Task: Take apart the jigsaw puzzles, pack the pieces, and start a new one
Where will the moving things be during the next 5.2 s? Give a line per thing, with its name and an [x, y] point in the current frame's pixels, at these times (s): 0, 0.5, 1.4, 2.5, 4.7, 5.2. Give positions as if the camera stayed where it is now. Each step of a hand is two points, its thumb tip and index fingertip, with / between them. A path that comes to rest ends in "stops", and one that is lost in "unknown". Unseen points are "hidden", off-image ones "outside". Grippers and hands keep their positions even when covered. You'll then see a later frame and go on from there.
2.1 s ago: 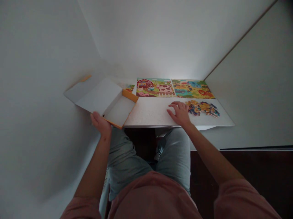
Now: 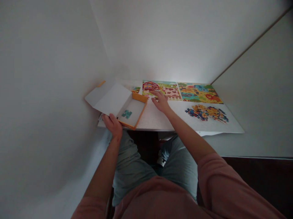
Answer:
green and brown puzzle section: hidden [160, 95] [161, 90] [164, 79] [135, 112] [135, 112]
left hand: [113, 115]/[114, 115] [120, 132]/[112, 126] [135, 143]/[135, 141] [135, 140]/[136, 140] stops
right hand: [153, 98]/[150, 92] [160, 99]/[161, 95] [166, 90]/[165, 89] [168, 78]/[167, 78] [170, 101]/[177, 97] [170, 102]/[171, 98]

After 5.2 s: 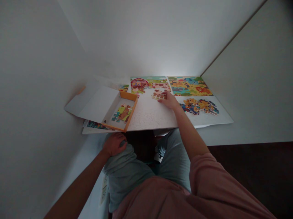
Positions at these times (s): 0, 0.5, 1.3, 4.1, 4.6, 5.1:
fence puzzle piece: [158, 96] [135, 95] [119, 112] hidden hidden hidden
pink and brown cow puzzle piece: hidden [157, 94] [157, 94] [119, 100] hidden hidden
right hand: [160, 99]/[162, 95] [134, 98]/[133, 91] [155, 99]/[161, 92] [119, 104]/[125, 106] unknown

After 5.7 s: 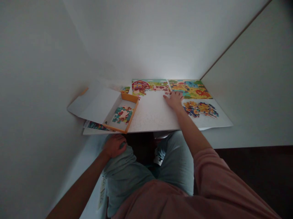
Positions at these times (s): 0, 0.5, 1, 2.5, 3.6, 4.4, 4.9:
cream corner puzzle piece: [168, 92] [168, 93] [139, 92] [124, 113] hidden hidden hidden
yellow-green puzzle piece: hidden hidden hidden [145, 88] [121, 109] stops
pink puzzle piece: hidden hidden hidden [138, 96] [140, 98] [128, 111] [128, 111]
right hand: [163, 96]/[170, 96] [167, 94]/[171, 91] [144, 98]/[144, 92] [150, 87]/[150, 86] [141, 99]/[142, 98] [139, 94]/[139, 94] [140, 98]/[141, 96]

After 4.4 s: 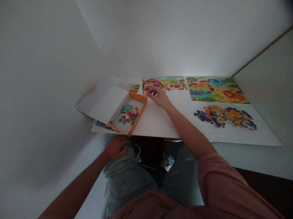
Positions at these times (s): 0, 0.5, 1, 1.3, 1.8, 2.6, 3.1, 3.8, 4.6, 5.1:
yellow barn puzzle piece: [147, 93] [147, 93] [149, 89] [148, 86] [156, 82] [157, 83] [127, 112] stops
teal-backed puzzle piece: hidden hidden hidden hidden hidden [152, 102] [152, 102] [159, 96] [129, 100] [129, 100]
teal-backed puzzle piece: hidden hidden hidden hidden hidden [158, 97] hidden hidden [162, 99] [166, 99]
right hand: [148, 94]/[148, 94] [150, 97]/[151, 96] [152, 90]/[152, 89] [153, 86]/[153, 86] [164, 79]/[162, 82] [164, 80]/[162, 82] [153, 101]/[155, 91] [157, 98]/[157, 95] [162, 104]/[162, 97] [164, 104]/[166, 98]

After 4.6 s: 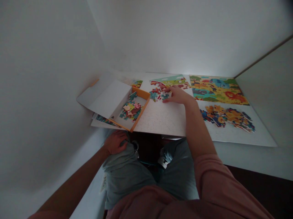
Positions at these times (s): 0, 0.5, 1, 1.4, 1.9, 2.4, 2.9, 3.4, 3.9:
teal-backed puzzle piece: [165, 96] [169, 97] [146, 102] [129, 106] hidden hidden hidden hidden hidden
teal-backed puzzle piece: [153, 96] [153, 96] [154, 95] [154, 95] [134, 104] hidden hidden hidden hidden
pale green puzzle piece: hidden hidden hidden hidden [155, 97] [155, 99] [131, 106] [131, 106] hidden
red barn puzzle piece: hidden hidden hidden hidden hidden [156, 91] [157, 90] [158, 89] [134, 105]
right hand: [165, 101]/[166, 94] [167, 101]/[169, 95] [153, 91]/[153, 88] [154, 98]/[157, 92] [153, 88]/[154, 85] [156, 103]/[160, 97] [152, 90]/[153, 87] [154, 92]/[159, 88] [161, 88]/[165, 83]

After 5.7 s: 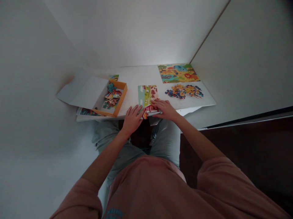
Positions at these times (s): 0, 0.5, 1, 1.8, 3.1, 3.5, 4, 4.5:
small teal-backed puzzle section: [142, 112] [144, 113] [143, 95] [104, 88] hidden hidden hidden hidden
red barn puzzle section: [150, 110] [150, 110] [154, 97] [126, 77] [112, 98] stops
pale blue sky puzzle piece: hidden hidden hidden hidden [141, 105] [142, 103] [143, 102] [143, 94]
green teal-backed puzzle piece: hidden hidden hidden hidden [151, 107] [151, 106] [152, 102] [158, 97]
left hand: [143, 118]/[148, 109] [143, 116]/[148, 111] [141, 99]/[144, 97] [104, 90]/[103, 86] [148, 113]/[148, 101] [146, 107]/[146, 98] [147, 107]/[145, 98] [145, 95]/[146, 91]
right hand: [154, 116]/[150, 105] [154, 111]/[151, 110] [153, 96]/[152, 96] [125, 76]/[126, 76] [152, 114]/[149, 102] [153, 112]/[149, 103] [155, 105]/[150, 102] [157, 100]/[155, 101]

